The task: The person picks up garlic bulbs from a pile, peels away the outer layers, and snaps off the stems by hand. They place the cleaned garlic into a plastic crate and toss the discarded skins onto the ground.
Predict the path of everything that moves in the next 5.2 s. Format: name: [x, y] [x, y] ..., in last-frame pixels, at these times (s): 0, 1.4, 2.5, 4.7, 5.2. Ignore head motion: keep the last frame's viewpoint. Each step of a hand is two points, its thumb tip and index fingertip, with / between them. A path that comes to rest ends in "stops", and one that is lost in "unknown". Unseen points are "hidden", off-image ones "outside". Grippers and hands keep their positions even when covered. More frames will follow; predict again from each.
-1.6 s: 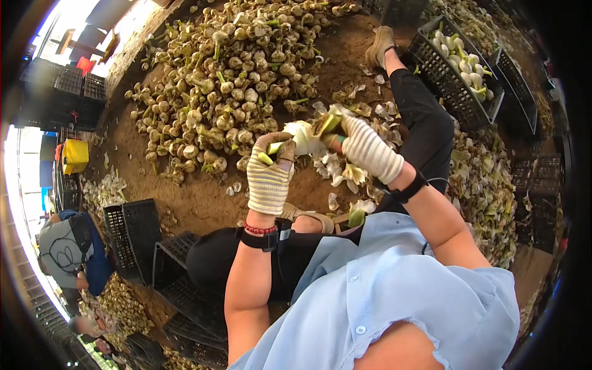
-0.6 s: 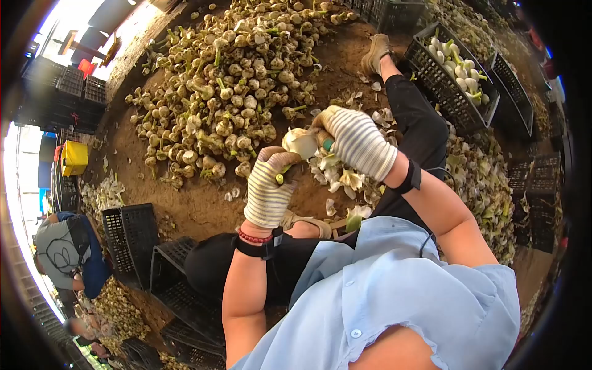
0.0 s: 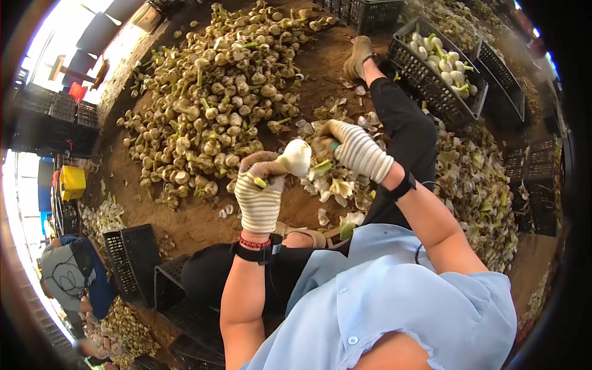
white garlic bulb with green stem: [296, 156] [279, 156] [327, 146] hidden hidden
small green-handled knife: [334, 146] [324, 157] hidden hidden hidden
left hand: [282, 176]/[282, 170] [272, 170]/[271, 163] [318, 127]/[313, 114] [282, 153]/[258, 143] [203, 204]/[213, 193]
right hand: [329, 142]/[326, 133] [317, 151]/[319, 143] [336, 115]/[326, 123] [286, 124]/[284, 124] [247, 238]/[232, 248]

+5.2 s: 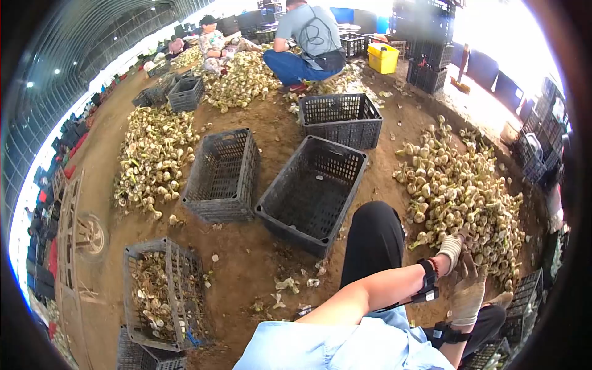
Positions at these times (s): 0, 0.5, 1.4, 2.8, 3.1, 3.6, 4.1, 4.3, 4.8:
garlic bulb with long green stem: hidden hidden [465, 303] [467, 243] [468, 245] [476, 252] [474, 254] stops
left hand: [468, 232]/[471, 238] [472, 265]/[476, 272] [473, 305]/[467, 309] [465, 253]/[469, 236] [466, 255]/[470, 237] [468, 264]/[479, 243] [467, 264]/[478, 246] [465, 268]/[474, 246] [465, 267]/[471, 247]
right hand: [482, 268]/[468, 257] [493, 292]/[484, 280] [502, 284]/[499, 277] [481, 253]/[472, 246] [481, 256]/[477, 255] [490, 251]/[484, 245] [481, 259]/[479, 254] [480, 257]/[478, 251] [479, 262]/[479, 257]

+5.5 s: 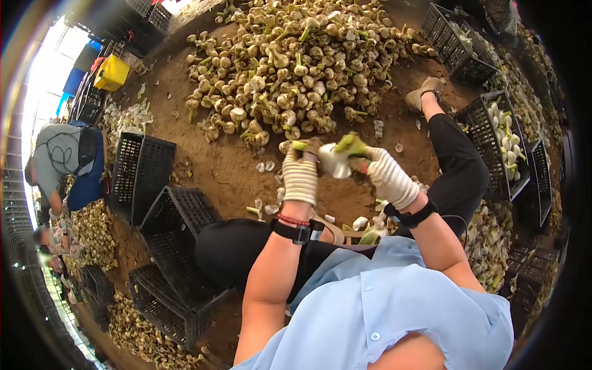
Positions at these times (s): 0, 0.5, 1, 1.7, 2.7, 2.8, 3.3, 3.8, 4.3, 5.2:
garlic bulb with long green stem: [329, 157] [332, 144] [328, 141] [327, 143] [302, 172] [309, 176] [325, 170] [321, 170] [329, 182] hidden
large garlic bulb with thick stem: hidden hidden hidden hidden [326, 128] [324, 130] [334, 147] [333, 151] [343, 140] [338, 145]
left hand: [312, 137]/[312, 137] [332, 152]/[323, 144] [326, 152]/[318, 145] [314, 156]/[311, 148] [300, 152]/[293, 145] [308, 154]/[295, 143] [344, 164]/[319, 142] [345, 165]/[315, 141] [335, 151]/[328, 143] [340, 168]/[341, 153]
right hand: [352, 162]/[342, 153] [346, 154]/[348, 139] [341, 153]/[343, 138] [355, 148]/[348, 125] [332, 122]/[334, 116] [337, 122]/[335, 118] [357, 134]/[340, 126] [350, 143]/[343, 134] [355, 161]/[347, 153] [358, 148]/[358, 140]

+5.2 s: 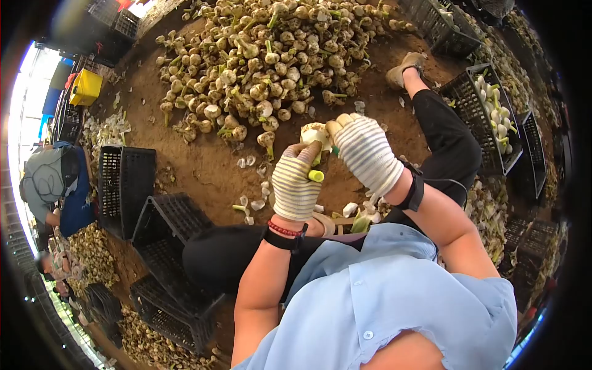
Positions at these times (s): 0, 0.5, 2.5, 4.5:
large garlic bulb with thick stem: [314, 137] [318, 138] [324, 119] hidden
left hand: [319, 161]/[318, 145] [323, 162]/[317, 144] [312, 148]/[307, 140] [217, 171]/[211, 161]
right hand: [337, 138]/[336, 129] [336, 141]/[335, 126] [386, 147]/[381, 122] [357, 148]/[357, 145]

